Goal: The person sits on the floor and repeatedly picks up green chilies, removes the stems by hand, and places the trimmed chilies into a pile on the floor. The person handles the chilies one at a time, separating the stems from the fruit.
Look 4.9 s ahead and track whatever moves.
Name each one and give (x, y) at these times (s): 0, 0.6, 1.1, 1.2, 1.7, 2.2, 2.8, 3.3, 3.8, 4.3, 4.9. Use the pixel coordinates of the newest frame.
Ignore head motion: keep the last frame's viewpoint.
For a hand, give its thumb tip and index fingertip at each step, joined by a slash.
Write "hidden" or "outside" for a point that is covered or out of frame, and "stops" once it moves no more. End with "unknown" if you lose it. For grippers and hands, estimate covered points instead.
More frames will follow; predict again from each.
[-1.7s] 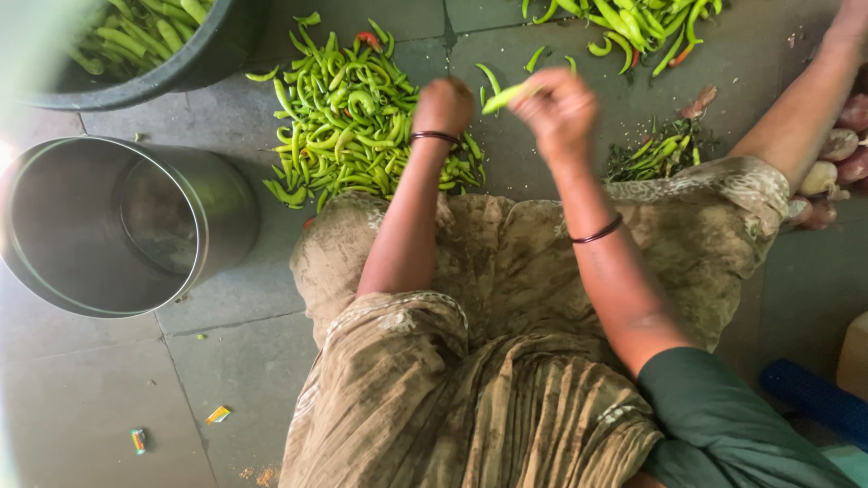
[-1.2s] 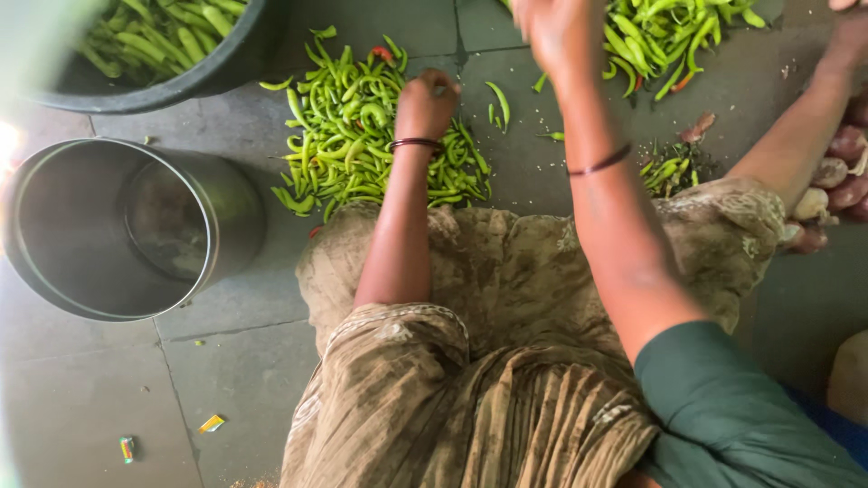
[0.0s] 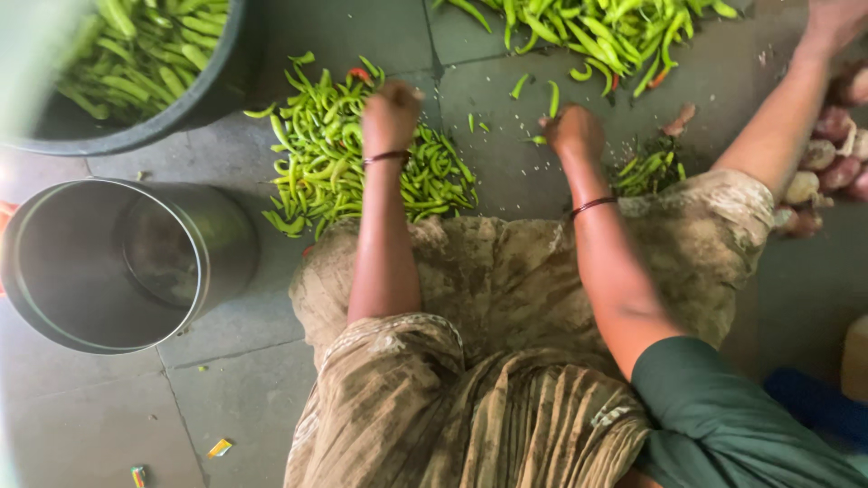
small green chili: (537, 140) (537, 140) (537, 140) (538, 139) (540, 135) (510, 112) hidden hidden hidden hidden hidden
handful of green chilies: hidden hidden hidden hidden hidden hidden hidden (488, 62) (534, 85) (532, 90) (529, 94)
left hand: (414, 93)/(409, 87) (459, 114)/(448, 120) (406, 73)/(395, 75) (413, 78)/(406, 79) (503, 131)/(505, 125) (491, 115)/(486, 118) (479, 105)/(467, 95) (476, 96)/(472, 93) (512, 119)/(511, 119) (437, 107)/(436, 110) (514, 123)/(513, 131)
right hand: (543, 119)/(563, 121) (467, 148)/(473, 151) (457, 139)/(455, 135) (521, 123)/(519, 125) (532, 136)/(536, 123) (495, 109)/(517, 106) outside (496, 63)/(504, 45) (519, 101)/(531, 82) (478, 75)/(474, 60) (519, 101)/(529, 97)

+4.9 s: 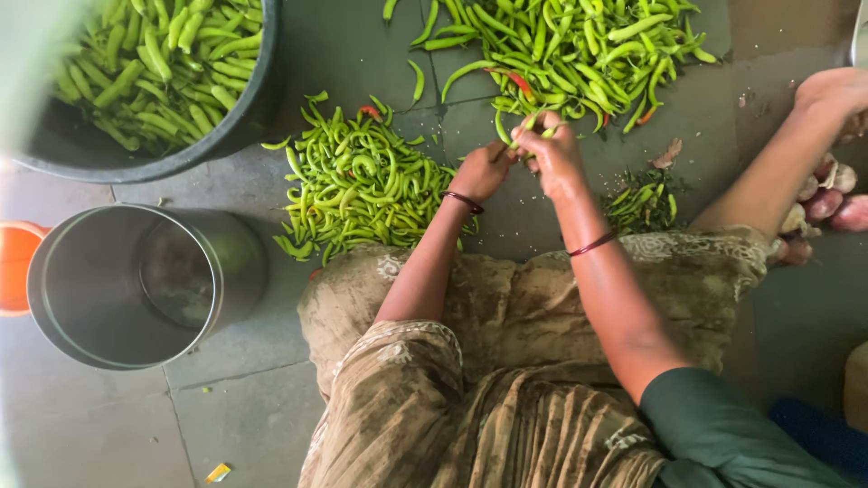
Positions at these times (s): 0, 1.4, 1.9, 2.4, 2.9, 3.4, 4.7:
handful of green chilies: (526, 127) (520, 190) (548, 153) (534, 186) (530, 126) (521, 156) hidden
left hand: (512, 154)/(511, 161) (496, 161)/(488, 165) (505, 161)/(491, 155) (517, 183)/(514, 190) (463, 150)/(453, 148) (481, 150)/(489, 132) (465, 130)/(465, 125)
right hand: (518, 133)/(527, 130) (507, 182)/(512, 180) (542, 156)/(550, 155) (532, 166)/(525, 166) (526, 133)/(526, 124) (504, 155)/(502, 146) (373, 1)/outside

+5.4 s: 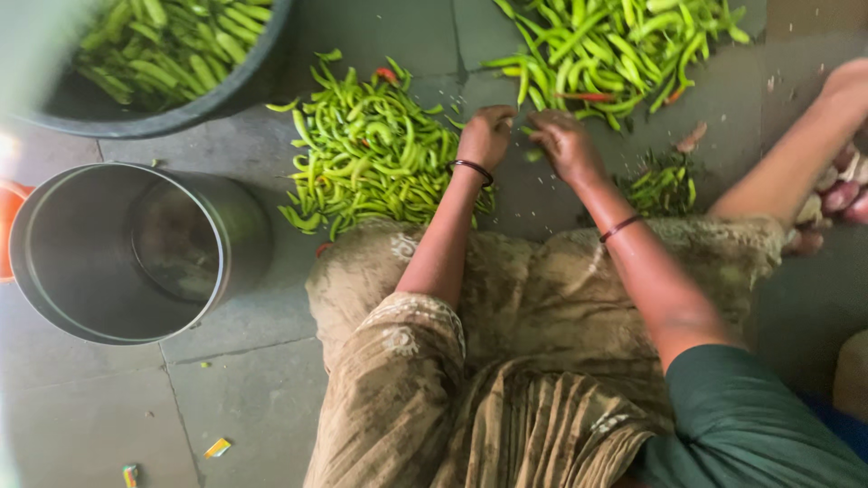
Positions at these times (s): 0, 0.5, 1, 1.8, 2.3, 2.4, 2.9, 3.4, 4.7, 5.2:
handful of green chilies: hidden (540, 159) (522, 168) (535, 160) (532, 106) (536, 108) (546, 158) (529, 117) hidden (542, 145)
left hand: (509, 123)/(510, 109) (522, 162)/(522, 162) (497, 174)/(504, 183) (511, 173)/(512, 168) (460, 126)/(460, 119) (476, 123)/(477, 116) (533, 157)/(528, 159) (448, 131)/(448, 119) (464, 131)/(472, 115) (452, 133)/(451, 133)
right hand: (534, 137)/(531, 119) (566, 134)/(547, 143) (545, 150)/(530, 149) (553, 143)/(546, 151) (522, 79)/(530, 53) (526, 79)/(534, 61) (544, 135)/(552, 142) (505, 117)/(528, 118) (486, 121)/(486, 112) (539, 168)/(538, 146)

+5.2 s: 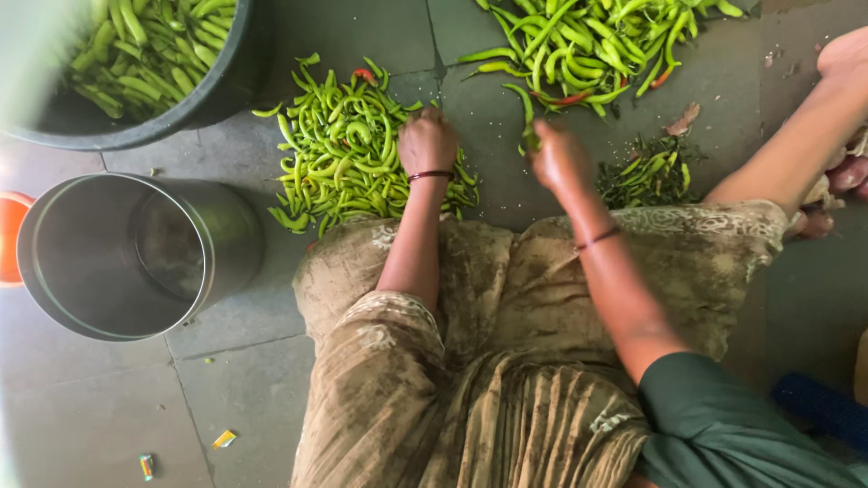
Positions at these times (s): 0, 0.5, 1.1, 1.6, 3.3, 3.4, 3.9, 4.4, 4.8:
red chili: (571, 99) (571, 99) (571, 99) hidden hidden (556, 102) (459, 162) hidden hidden
handful of green chilies: (530, 136) (540, 141) (538, 159) (541, 141) (550, 110) (556, 130) (512, 124) hidden hidden
left hand: (439, 126)/(438, 127) (515, 137)/(522, 147) (500, 131)/(492, 133) (523, 137)/(521, 132) (496, 121)/(495, 116) (506, 120)/(506, 126) (479, 124)/(475, 121) (450, 115)/(447, 108) (470, 110)/(471, 106)
right hand: (528, 158)/(527, 136) (545, 109)/(543, 109) (521, 137)/(523, 135) (541, 146)/(538, 133) (541, 113)/(546, 100) (551, 107)/(554, 106) (492, 138)/(500, 134) outside (518, 114)/(519, 114)

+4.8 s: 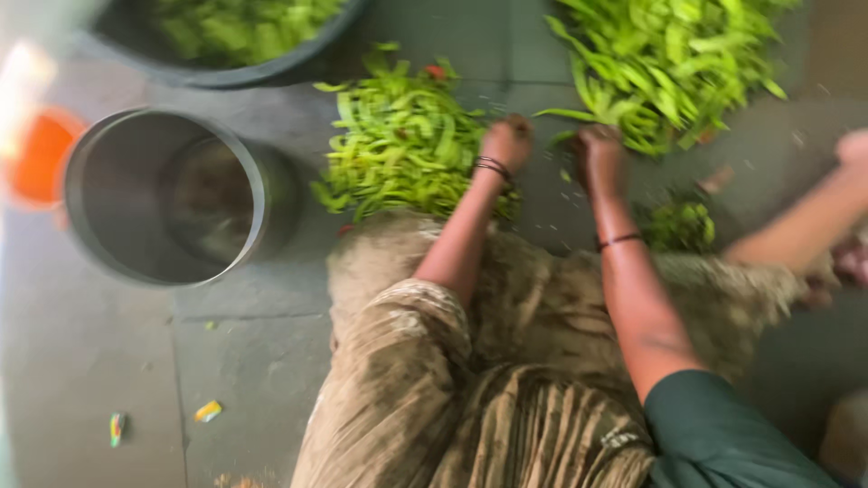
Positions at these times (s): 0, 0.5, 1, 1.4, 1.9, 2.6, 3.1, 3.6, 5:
handful of green chilies: hidden hidden hidden (547, 138) (549, 163) (567, 160) (579, 158) (563, 166) (600, 158)
left hand: (526, 132)/(527, 128) (524, 138)/(523, 136) (511, 129)/(509, 131) (519, 126)/(523, 121) (522, 147)/(517, 147) (512, 124)/(510, 121) (559, 160)/(561, 169) (521, 139)/(525, 135) (557, 163)/(566, 146)
right hand: (574, 146)/(575, 146) (573, 129)/(570, 129) (585, 132)/(588, 126) (543, 120)/(560, 110) (537, 168)/(546, 157) (586, 143)/(592, 130) (598, 150)/(600, 138) (558, 175)/(558, 165) (595, 146)/(603, 147)

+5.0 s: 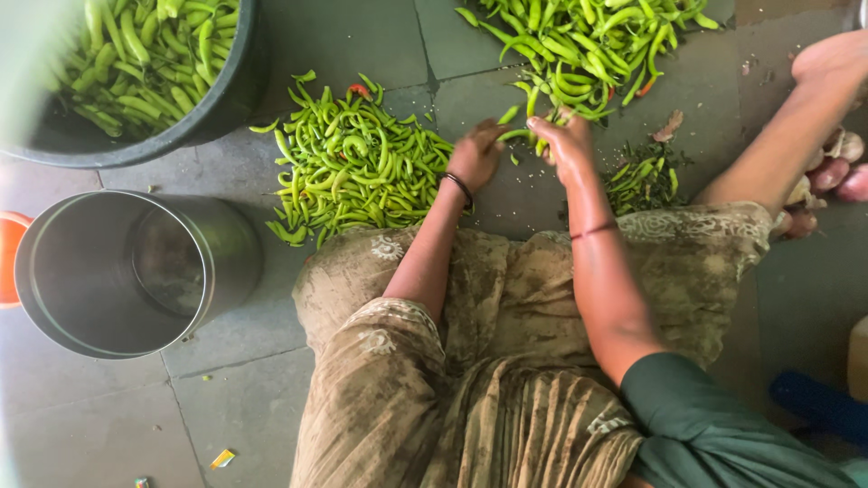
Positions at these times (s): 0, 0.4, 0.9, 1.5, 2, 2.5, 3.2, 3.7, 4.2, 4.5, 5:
handful of green chilies: (541, 131) (539, 146) (533, 126) (518, 154) (540, 139) (524, 137) (531, 151) (518, 168) (512, 154) (511, 165) (550, 145)
left hand: (500, 146)/(505, 128) (499, 146)/(488, 154) (476, 121)/(475, 114) (495, 157)/(494, 157) (471, 114)/(458, 112) (501, 147)/(499, 154) (506, 150)/(500, 163) (468, 134)/(471, 123) (494, 140)/(486, 136) (497, 133)/(492, 128) (501, 141)/(500, 135)
right hand: (533, 122)/(542, 120) (547, 125)/(548, 125) (533, 131)/(533, 119) (499, 148)/(506, 146) (529, 118)/(534, 116) (510, 125)/(520, 126) (524, 136)/(523, 133) (509, 167)/(508, 156) (501, 146)/(506, 141) (505, 151)/(496, 143) (549, 147)/(556, 137)

